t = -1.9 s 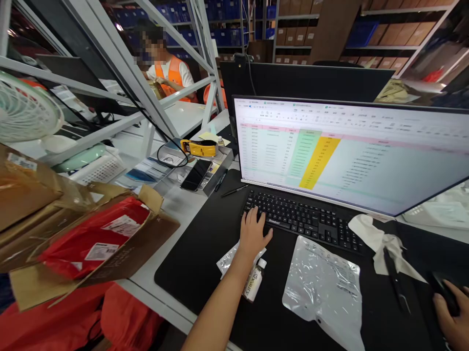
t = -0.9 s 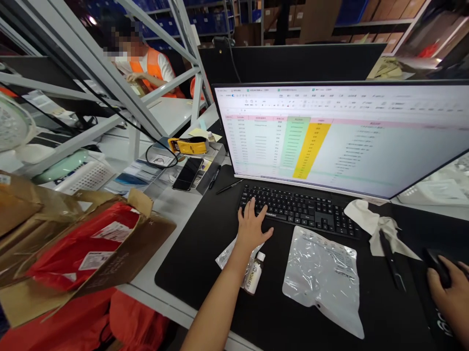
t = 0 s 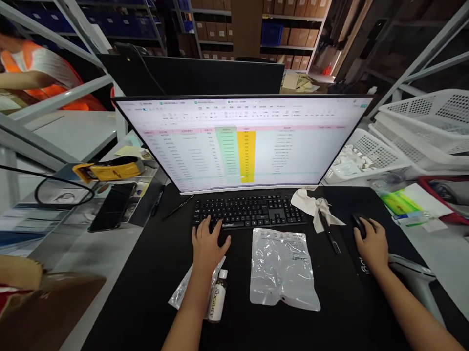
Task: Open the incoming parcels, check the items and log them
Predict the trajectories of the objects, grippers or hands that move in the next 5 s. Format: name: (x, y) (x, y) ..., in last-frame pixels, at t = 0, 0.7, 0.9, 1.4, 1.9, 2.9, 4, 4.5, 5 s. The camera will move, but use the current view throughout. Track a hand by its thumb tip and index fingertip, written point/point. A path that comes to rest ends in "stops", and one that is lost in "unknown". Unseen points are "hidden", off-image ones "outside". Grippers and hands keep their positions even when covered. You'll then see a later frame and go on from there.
large printed plastic pouch: (282, 267) (282, 267) (282, 267) (300, 233) (318, 250) (305, 254) (381, 162) (389, 156) (384, 158)
clear sachets with small white bottle: (210, 292) (210, 292) (210, 292) (208, 271) (199, 284) hidden hidden hidden hidden
left hand: (225, 234)/(220, 221) (221, 231)/(213, 220) (205, 235)/(197, 224) (212, 291)/(196, 264) (200, 287)/(194, 278) unknown
right hand: (356, 228)/(359, 219) (358, 230)/(363, 220) (346, 250)/(346, 236) (322, 261)/(312, 253) (351, 296)/(331, 279) (347, 285)/(332, 275) (423, 174)/(398, 176) (429, 165)/(410, 167) (438, 165)/(416, 168)

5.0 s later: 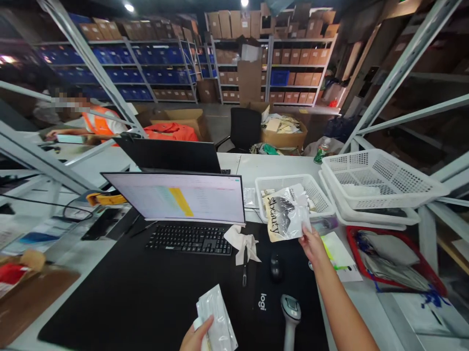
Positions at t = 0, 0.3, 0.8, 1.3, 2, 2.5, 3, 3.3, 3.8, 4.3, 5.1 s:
large printed plastic pouch: (287, 212) (285, 209) (294, 207) (301, 203) (296, 205) stops
clear sachets with small white bottle: hidden (214, 325) (216, 321) (217, 327) (204, 343) outside outside (145, 349) (154, 342) (150, 344) (155, 336)
right hand: (301, 226)/(303, 224) (300, 222)/(303, 222) (313, 214)/(317, 221) (310, 215)/(313, 224) (268, 259)/(278, 248) (268, 265)/(274, 258) stops

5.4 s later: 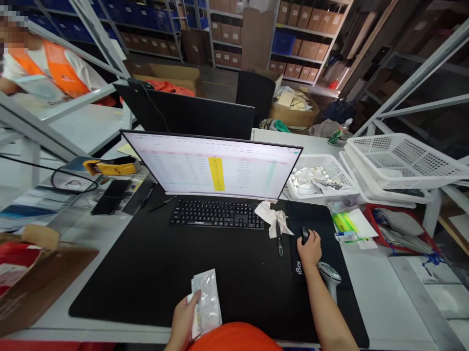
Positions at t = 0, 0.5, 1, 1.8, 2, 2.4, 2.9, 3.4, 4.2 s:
clear sachets with small white bottle: (205, 302) (206, 302) (205, 303) (206, 301) (205, 302) (206, 301) (206, 301) (233, 260) hidden
left hand: (203, 290)/(202, 296) (203, 289)/(202, 298) (202, 289)/(201, 298) (201, 289)/(202, 300) (202, 289)/(201, 300) (201, 289)/(201, 299) (202, 289)/(201, 296) (233, 261)/(233, 260) (221, 289)/(221, 294)
right hand: (303, 237)/(309, 230) (302, 237)/(309, 230) (288, 235)/(292, 226) (241, 240)/(238, 230) (245, 240)/(241, 231) (243, 237)/(238, 226) (241, 247)/(235, 241) (230, 288)/(243, 249) (301, 199)/(301, 200)

